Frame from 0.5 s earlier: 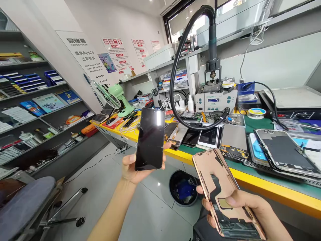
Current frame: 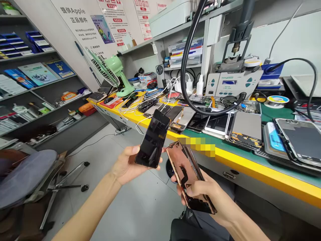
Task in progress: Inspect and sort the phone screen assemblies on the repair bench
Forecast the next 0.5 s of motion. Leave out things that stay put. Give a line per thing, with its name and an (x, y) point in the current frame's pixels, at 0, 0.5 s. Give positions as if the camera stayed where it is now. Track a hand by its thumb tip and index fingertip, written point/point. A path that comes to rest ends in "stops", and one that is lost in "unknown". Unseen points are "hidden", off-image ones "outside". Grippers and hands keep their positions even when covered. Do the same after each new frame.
copper-backed phone screen assembly: (189, 175) (185, 168)
right hand: (190, 191)/(175, 164) (182, 180)/(174, 158)

